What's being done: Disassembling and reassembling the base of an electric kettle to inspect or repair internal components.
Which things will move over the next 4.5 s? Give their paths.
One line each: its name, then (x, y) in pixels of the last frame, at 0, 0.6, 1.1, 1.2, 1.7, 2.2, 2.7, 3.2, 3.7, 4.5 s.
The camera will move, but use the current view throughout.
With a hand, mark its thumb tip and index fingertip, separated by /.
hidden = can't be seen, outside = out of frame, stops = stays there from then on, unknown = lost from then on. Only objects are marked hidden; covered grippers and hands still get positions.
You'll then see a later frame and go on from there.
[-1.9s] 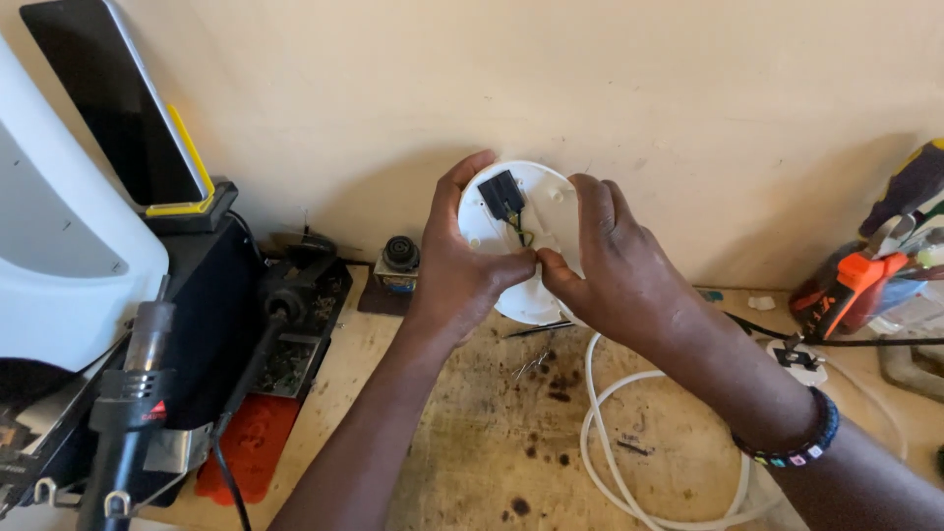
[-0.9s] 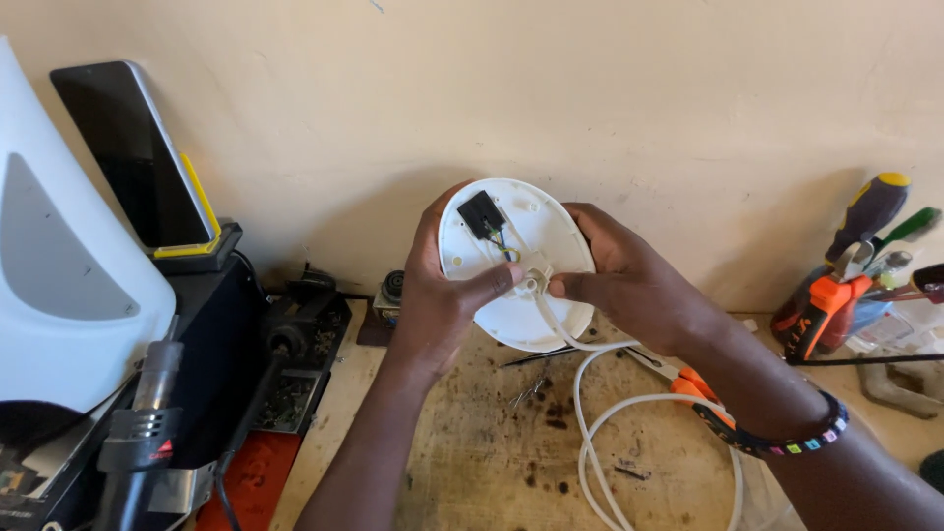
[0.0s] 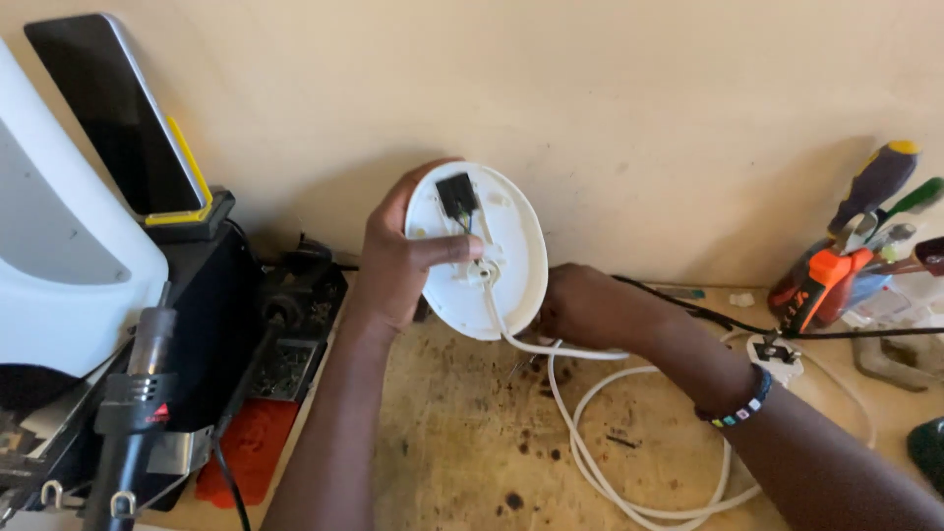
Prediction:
white round kettle base with cord: (476, 251) (486, 290) (500, 303) (511, 313) (523, 318) stops
metal tweezers: (537, 308) (548, 281) (557, 258) (555, 274) (563, 259) (560, 285) (553, 300) (563, 278) (569, 297) (565, 294)
left hand: (485, 254)/(449, 161) (484, 277)/(483, 236) (503, 291)/(492, 244) (514, 300)/(504, 256) (522, 305)/(512, 259) (524, 307)/(513, 258) (521, 304)/(510, 260) (522, 307)/(509, 261) (521, 307)/(508, 257) (523, 324)/(512, 258)
right hand: (535, 320)/(536, 317) (528, 336)/(543, 322) (586, 258)/(558, 269) (575, 262)/(537, 263) (537, 281)/(536, 275) (537, 303)/(535, 306) (531, 308)/(528, 314) (547, 287)/(540, 290) (538, 311)/(538, 311) (536, 310)/(534, 311)

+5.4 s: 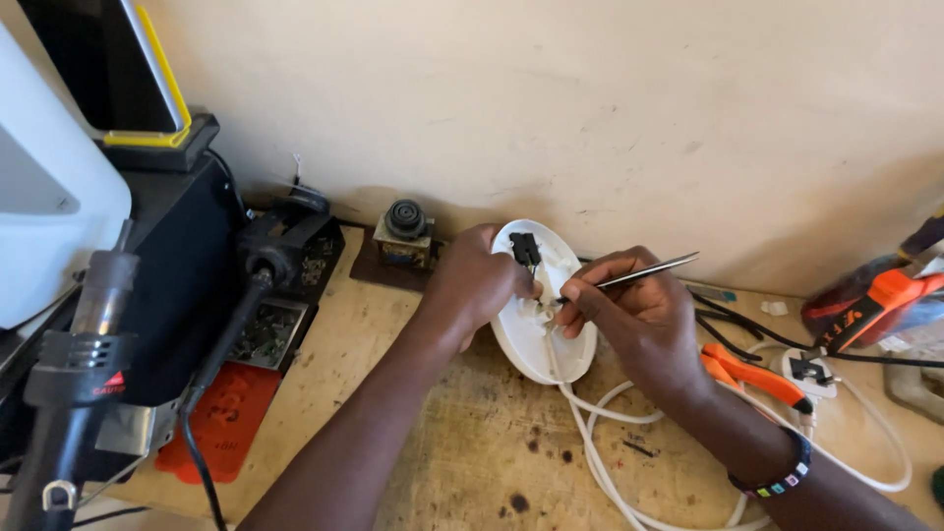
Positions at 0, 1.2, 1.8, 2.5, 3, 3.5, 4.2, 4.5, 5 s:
white round kettle base with cord: (543, 302) (564, 312) (559, 310) (565, 300) (578, 275) (571, 267) (575, 251) (570, 248) (513, 293)
metal tweezers: (627, 277) (651, 267) (636, 273) (666, 277) (782, 269) (723, 296) (688, 264) (669, 257) (636, 283)
left hand: (542, 299)/(544, 254) (564, 306)/(543, 262) (556, 301)/(540, 251) (561, 269)/(555, 217) (580, 264)/(552, 175) (583, 273)/(547, 165) (581, 246)/(530, 153) (585, 256)/(530, 150) (515, 220)/(495, 214)
right hand: (570, 289)/(585, 283) (599, 263)/(616, 272) (583, 281)/(597, 285) (617, 262)/(627, 269) (699, 223)/(722, 228) (657, 225)/(654, 214) (578, 268)/(597, 213) (577, 273)/(595, 219) (668, 257)/(675, 267)

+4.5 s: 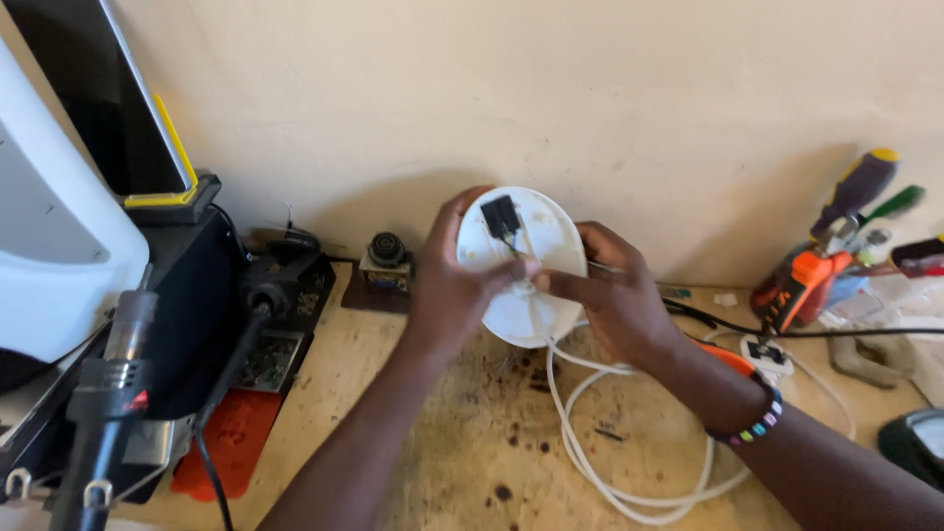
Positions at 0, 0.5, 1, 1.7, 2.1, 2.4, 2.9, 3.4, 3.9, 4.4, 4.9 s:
white round kettle base with cord: (522, 267) (484, 313) (488, 311) (479, 341) (484, 338) (501, 344) (509, 336) (504, 336) (510, 322) (509, 327) (492, 330)
metal tweezers: (605, 267) (588, 294) (575, 314) (557, 315) hidden hidden hidden hidden hidden hidden hidden
left hand: (532, 272)/(480, 190) (474, 248)/(462, 245) (460, 253)/(453, 249) (464, 242)/(455, 282) (471, 283)/(462, 269) (484, 274)/(485, 267) (505, 281)/(511, 252) (501, 272)/(506, 241) (510, 295)/(509, 231) (519, 319)/(511, 237) (494, 308)/(497, 243)
right hand: (529, 288)/(543, 241) (609, 269)/(621, 278) (576, 331)/(589, 331) (568, 303)/(572, 306) (561, 305)/(559, 313) (534, 310)/(525, 294) (537, 313)/(525, 286) (535, 313)/(519, 286) (545, 306)/(532, 280) (540, 307)/(530, 282) (544, 292)/(537, 275)

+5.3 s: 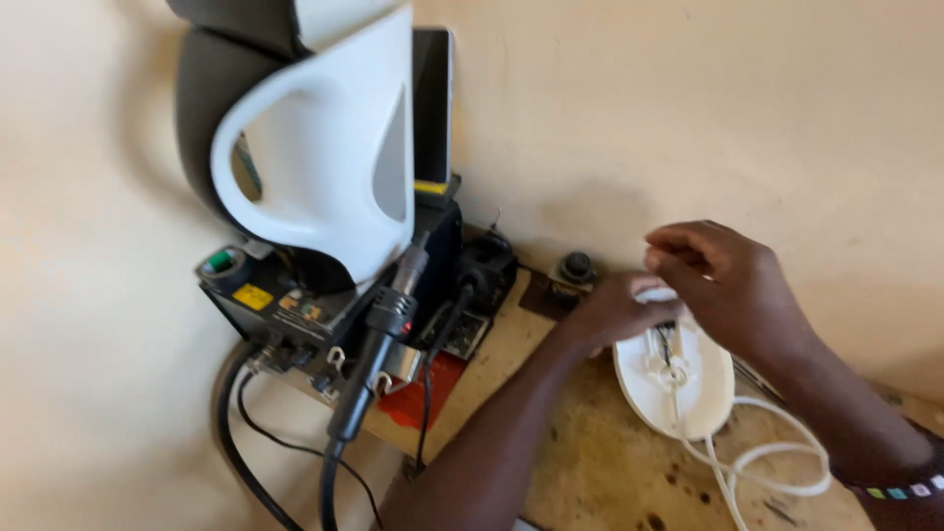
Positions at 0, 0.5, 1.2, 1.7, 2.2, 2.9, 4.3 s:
white round kettle base with cord: (674, 369) (671, 399) (665, 389) stops
white and black electric kettle: (302, 148) (326, 181) (616, 186) (630, 206) (594, 224) (578, 211) (540, 178)
left hand: (685, 305)/(684, 299) (655, 331)/(637, 344) (670, 262)/(624, 208) (570, 236)/(606, 188) (568, 241)/(584, 201) (524, 292)/(546, 259) (462, 234)/(482, 188)
right hand: (653, 259)/(649, 241) (397, 164)/(383, 88) (673, 199)/(740, 163) (727, 226)/(776, 201) (773, 342)/(801, 326) (766, 321)/(796, 301) (619, 236)/(645, 213)

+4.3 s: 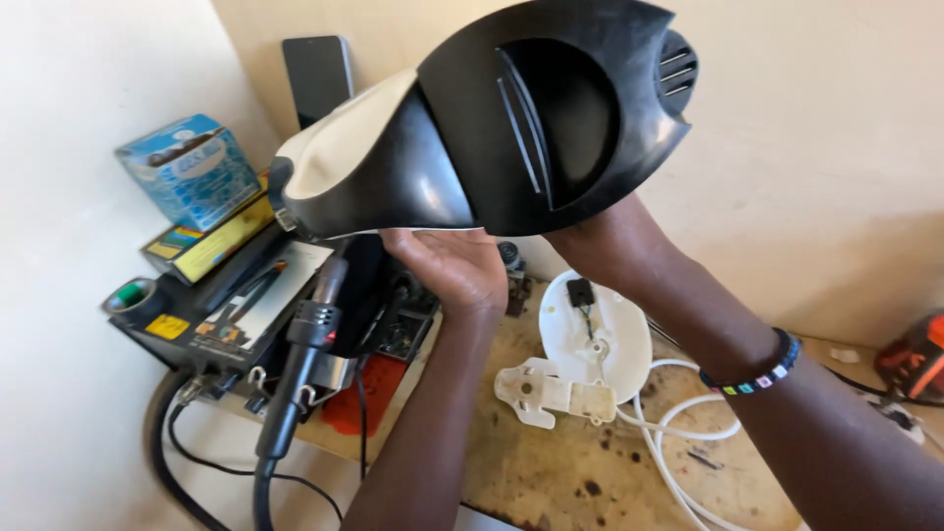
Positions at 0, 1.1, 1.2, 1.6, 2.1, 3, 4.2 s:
white round kettle base with cord: (594, 338) (594, 338) (594, 338) (594, 338) (594, 338) (594, 338) (613, 348)
white and black electric kettle: (457, 148) (176, 162) (144, 163) (169, 180) (179, 174) (312, 199) (312, 199)
white plastic cover plate: (553, 394) (553, 394) (553, 394) (553, 394) (553, 394) (549, 402) (677, 299)
left hand: (370, 215)/(388, 164) (532, 221)/(544, 217) (532, 226)/(542, 215) (531, 255)/(540, 233) (524, 247)/(527, 248) (587, 256)/(589, 250) (610, 265)/(607, 271)

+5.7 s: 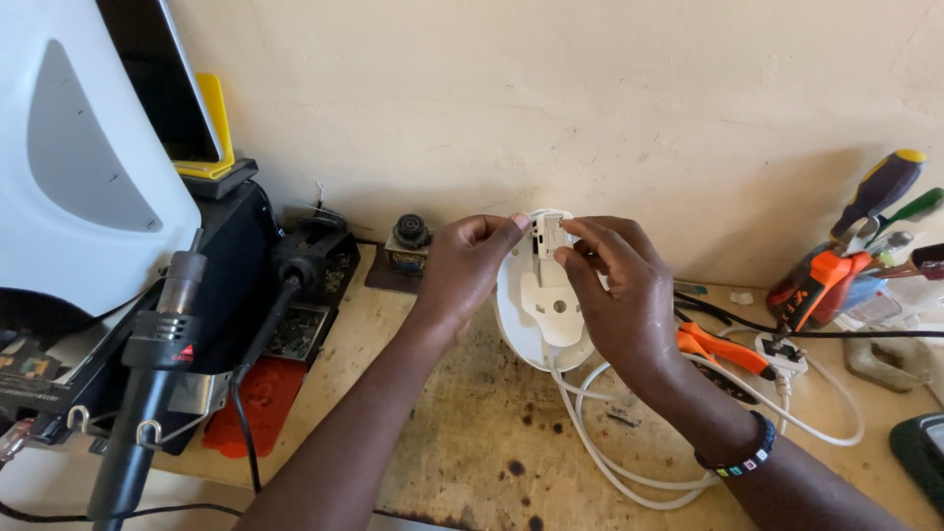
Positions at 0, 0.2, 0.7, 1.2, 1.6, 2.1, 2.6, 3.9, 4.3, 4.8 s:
white round kettle base with cord: (546, 291) (545, 289) (549, 287) (549, 261) (545, 256) (544, 260) (544, 262) (534, 282) (547, 288) (553, 281)
white plastic cover plate: (552, 283) (551, 282) (551, 279) (545, 254) (540, 250) (537, 255) (532, 257) (518, 275) (530, 288) (539, 287)
left hand: (523, 217)/(523, 231) (526, 215)/(528, 225) (530, 218)/(528, 219) (550, 236)/(521, 204) (542, 229)/(516, 191) (544, 236)/(517, 198) (540, 232)/(518, 205) (521, 240)/(506, 221) (546, 255)/(524, 212) (564, 258)/(539, 216)
right hand: (565, 250)/(571, 224) (561, 249)/(569, 223) (564, 246)/(569, 229) (559, 242)/(577, 201) (557, 250)/(556, 220) (554, 256)/(554, 227) (554, 260)/(563, 225) (536, 280)/(562, 237) (560, 254)/(569, 233) (566, 252)/(576, 235)

